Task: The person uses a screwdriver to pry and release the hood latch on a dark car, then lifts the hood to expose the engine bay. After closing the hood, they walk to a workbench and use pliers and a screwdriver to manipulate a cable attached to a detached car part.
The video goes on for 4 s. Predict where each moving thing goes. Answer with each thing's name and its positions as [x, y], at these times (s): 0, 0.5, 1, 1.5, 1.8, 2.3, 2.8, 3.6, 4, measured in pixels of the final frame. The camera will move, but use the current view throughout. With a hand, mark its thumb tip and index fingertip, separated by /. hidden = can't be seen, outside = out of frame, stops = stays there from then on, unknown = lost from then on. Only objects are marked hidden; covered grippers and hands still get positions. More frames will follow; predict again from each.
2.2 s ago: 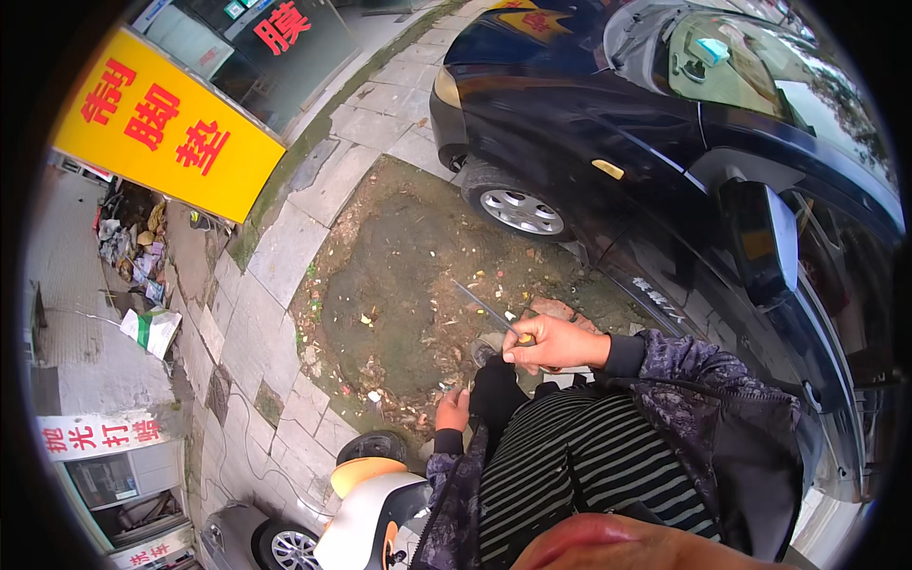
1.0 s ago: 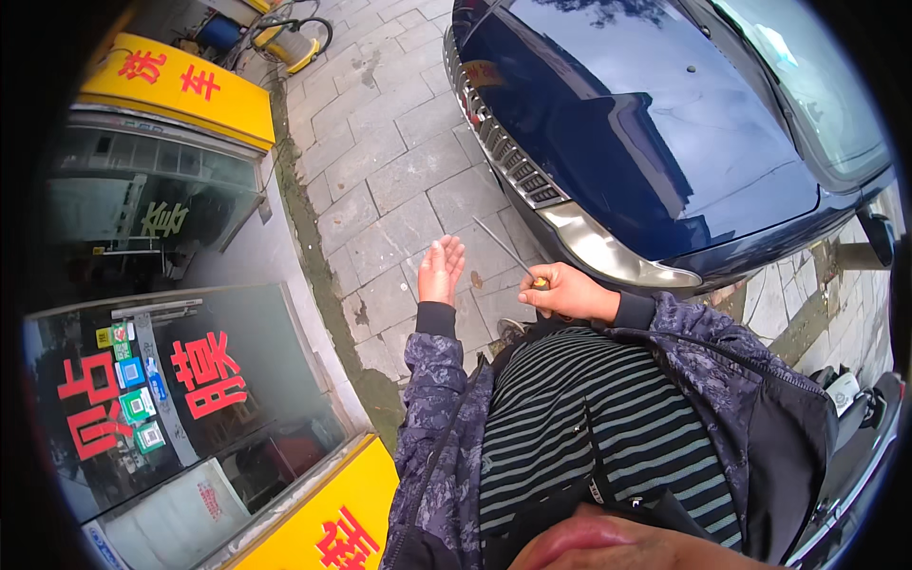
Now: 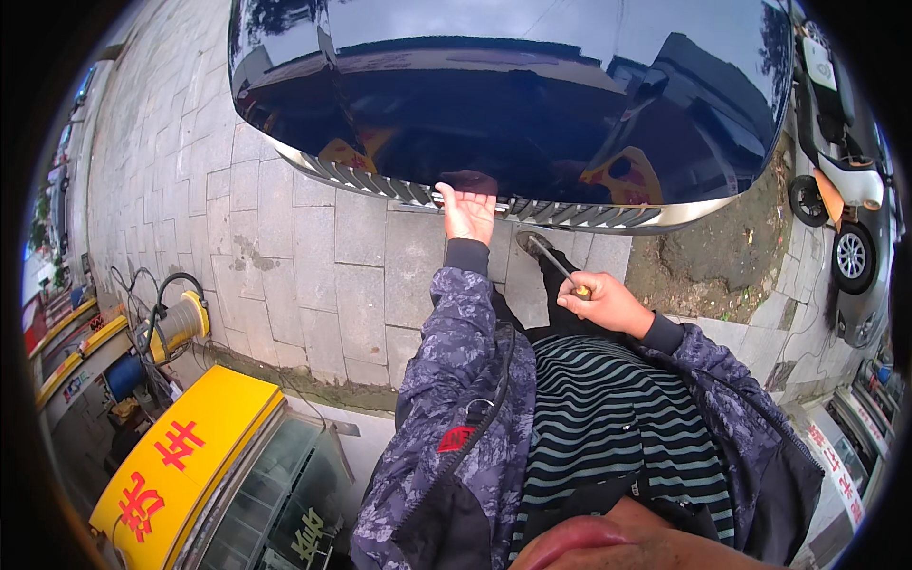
orange and black screwdriver: [566, 274] [532, 300] [533, 304] [537, 304] [541, 303] [533, 302] [527, 300] stops
dark blue car hood: [506, 78] [488, 75] [484, 81] [483, 87] [481, 86] [473, 91] [472, 90] [494, 65] [498, 64]
left hand: [435, 182]/[465, 173] [436, 172]/[466, 161] [433, 172]/[454, 167] [435, 171]/[453, 167] [416, 171]/[432, 169] [408, 169]/[424, 169] [408, 169]/[425, 169] [386, 185]/[409, 177] [358, 195]/[381, 185]
right hand: [561, 306]/[566, 305] [518, 322]/[523, 326] [522, 325]/[528, 326] [527, 323]/[531, 325] [530, 324]/[534, 327] [522, 323]/[528, 327] [516, 320]/[522, 324] stops

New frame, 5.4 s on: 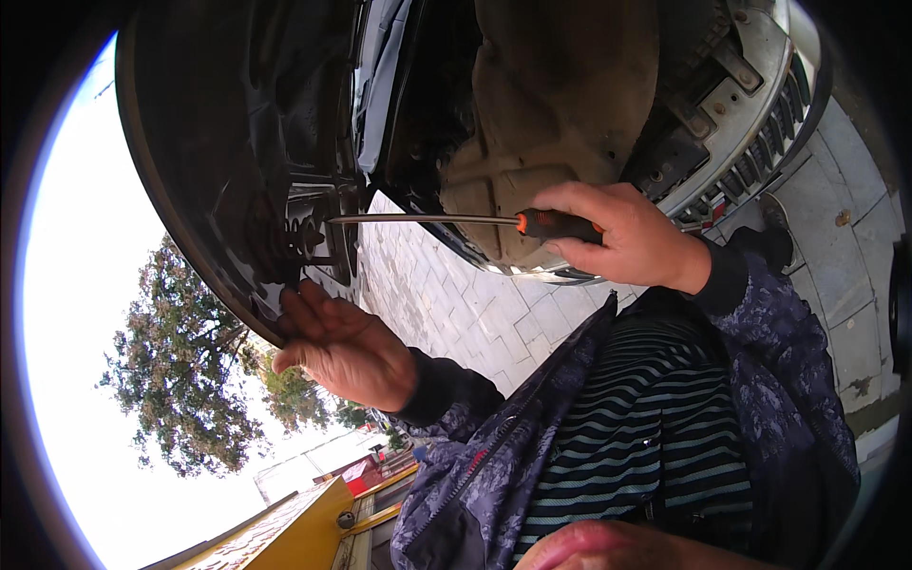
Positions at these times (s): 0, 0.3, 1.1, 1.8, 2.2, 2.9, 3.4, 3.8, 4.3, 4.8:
orange and black screwdriver: [492, 219] [440, 206] [432, 204] [433, 208] [429, 213] [423, 223] [422, 221] [428, 219] [437, 242] [433, 239]
dark blue car hood: [242, 135] [223, 158] [222, 164] [221, 161] [220, 159] [218, 165] [220, 168] [229, 170] [238, 200] [242, 203]
left hand: [273, 371]/[279, 301] [265, 374]/[275, 317] [264, 371]/[276, 314] [265, 373]/[271, 300] [264, 373]/[285, 313] [261, 378]/[283, 327] [258, 377]/[276, 334] [264, 386]/[273, 315] [264, 376]/[285, 325] [262, 371]/[286, 327]
right hand: [559, 249]/[535, 205] [518, 231]/[488, 177] [502, 232]/[474, 183] [501, 235]/[478, 186] [500, 237]/[476, 188] [489, 242]/[463, 228] [474, 240]/[458, 227] [487, 233]/[473, 242] [491, 270]/[471, 234] [480, 267]/[461, 229]

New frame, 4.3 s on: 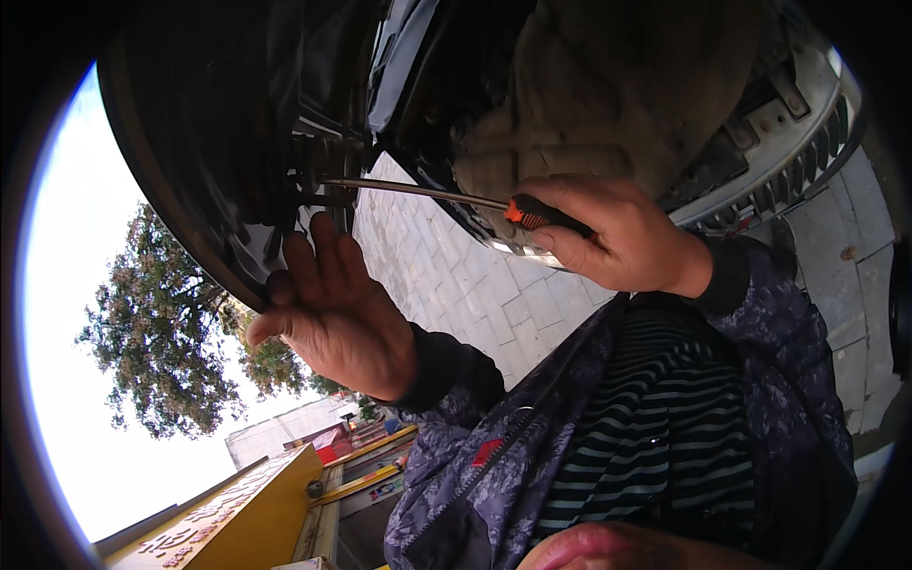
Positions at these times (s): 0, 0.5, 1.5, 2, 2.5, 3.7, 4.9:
orange and black screwdriver: [482, 201] [479, 197] [467, 185] [474, 204] [475, 217] [444, 205] [452, 209]
left hand: [246, 347]/[278, 284] [244, 341]/[279, 287] [247, 336]/[288, 266] [249, 334]/[284, 231] [357, 241]/[407, 172] [345, 240]/[367, 207] [254, 233]/[189, 217]
right hand: [542, 242]/[523, 197] [531, 237]/[516, 189] [511, 206]/[506, 190] [508, 256]/[506, 212] [516, 226]/[508, 253] [485, 252]/[480, 185] [504, 252]/[479, 206]

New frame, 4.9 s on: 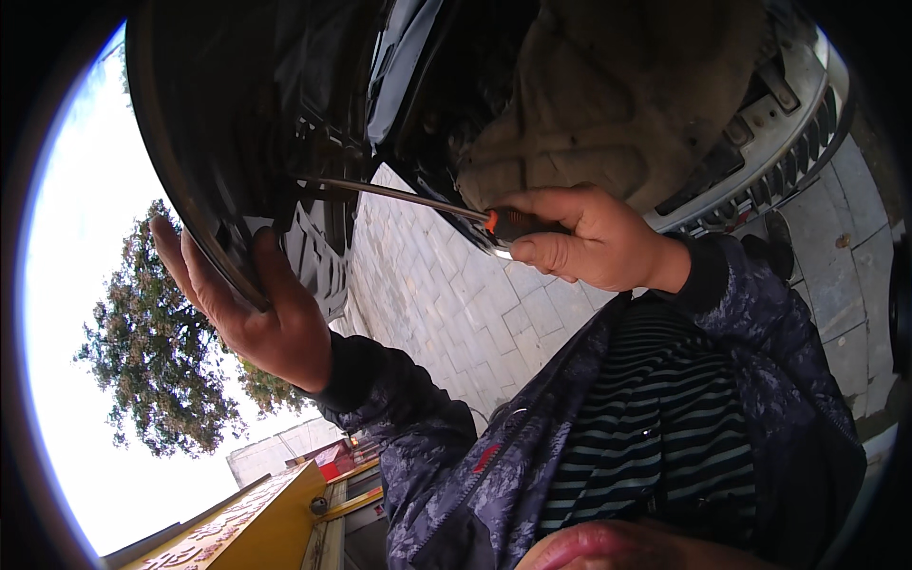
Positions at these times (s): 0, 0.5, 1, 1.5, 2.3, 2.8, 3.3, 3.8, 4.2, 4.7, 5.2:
orange and black screwdriver: [463, 212] [484, 205] [484, 211] [489, 204] [526, 188] [520, 172] [520, 166] [520, 151] [524, 159] [523, 160] [819, 169]
dark blue car hood: [249, 128] [258, 109] [257, 112] [256, 104] [253, 96] [271, 85] [264, 77] [264, 74] [268, 80] [274, 81] [400, 78]
left hand: [260, 238]/[193, 221] [284, 232]/[227, 218] [278, 233]/[228, 219] [280, 232]/[216, 223] [277, 232]/[220, 224] [286, 234]/[233, 225] [290, 234]/[236, 227] [290, 234]/[241, 226] [304, 242]/[251, 233] [302, 243]/[258, 231] [357, 228]/[313, 201]
right hand: [518, 253]/[489, 209] [513, 243]/[503, 192] [522, 251]/[498, 216] [517, 256]/[515, 220] [558, 234]/[549, 195] [568, 221]/[556, 165] [561, 216]/[553, 171] [558, 198]/[557, 145] [555, 208]/[552, 159] [555, 208]/[548, 169] [744, 171]/[764, 186]

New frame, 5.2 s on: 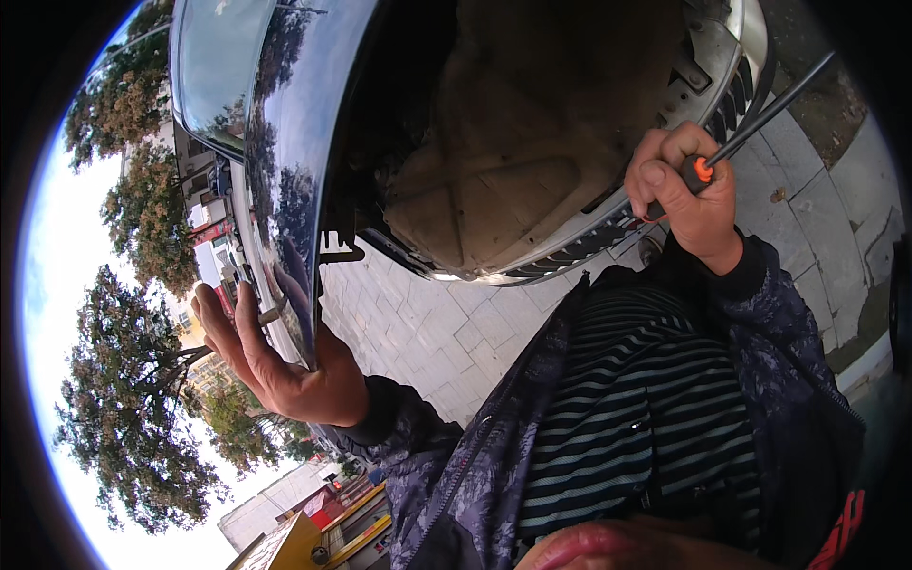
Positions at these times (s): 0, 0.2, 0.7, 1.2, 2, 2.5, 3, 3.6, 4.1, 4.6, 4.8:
orange and black screwdriver: [728, 147] [848, 146] hidden hidden [796, 113] [760, 123] [737, 116] stops
dark blue car hood: [299, 142] [394, 129] [432, 205] [471, 188] [501, 176] [498, 127] [496, 111] [504, 122] [489, 118] stops
left hand: [283, 294]/[239, 279] [333, 298]/[292, 276] [421, 290]/[405, 275] [554, 207]/[575, 200] [472, 244]/[475, 232] [515, 246]/[522, 235] [513, 259]/[515, 246] [518, 273]/[525, 241] [520, 271]/[537, 240] [526, 268]/[544, 238] [529, 266]/[548, 236]
right hand: [645, 167]/[669, 176] [811, 127]/[789, 143] [812, 55]/[795, 84] [784, 39]/[766, 44] [759, 105]/[759, 118] [726, 130]/[739, 138] [713, 132]/[724, 139] [710, 133]/[720, 138] [710, 126]/[720, 132] [713, 123]/[724, 131] [717, 128]/[724, 129]

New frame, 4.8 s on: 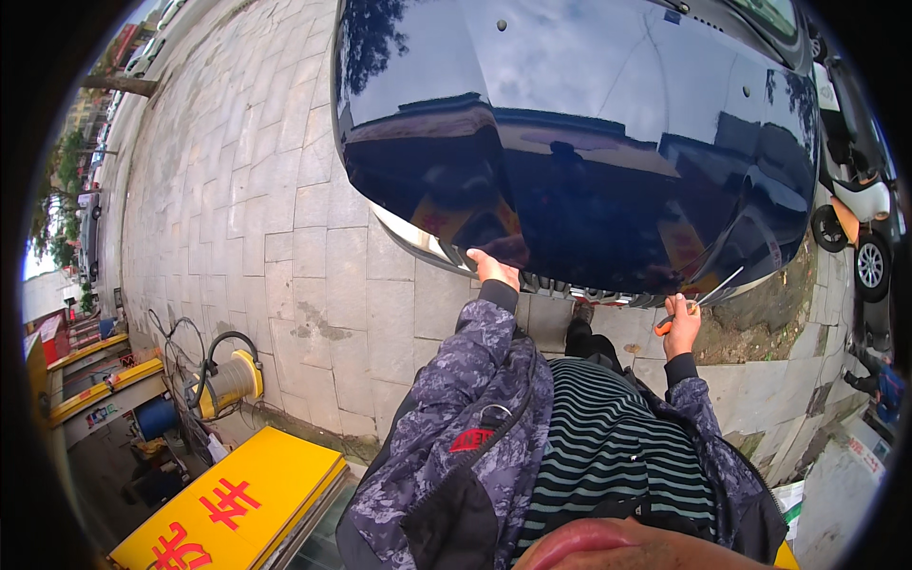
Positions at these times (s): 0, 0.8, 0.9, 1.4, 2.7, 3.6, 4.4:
orange and black screwdriver: [697, 304] [616, 306] [611, 305] [550, 294] [615, 302] [649, 317] [827, 381]
dark blue car hood: [577, 142] [550, 120] [552, 124] [539, 115] [576, 124] [583, 132] [617, 152]
left hand: [468, 247]/[498, 239] [558, 254]/[592, 265] [558, 256]/[590, 265] [585, 258]/[609, 274] [582, 271]/[578, 273] [593, 294]/[596, 290] [708, 309]/[706, 300]
right hand: [682, 295]/[683, 298] [595, 324]/[598, 324] [588, 324]/[593, 327] [535, 317]/[542, 319] [603, 326]/[602, 319] [626, 336]/[637, 336] [786, 347]/[789, 343]

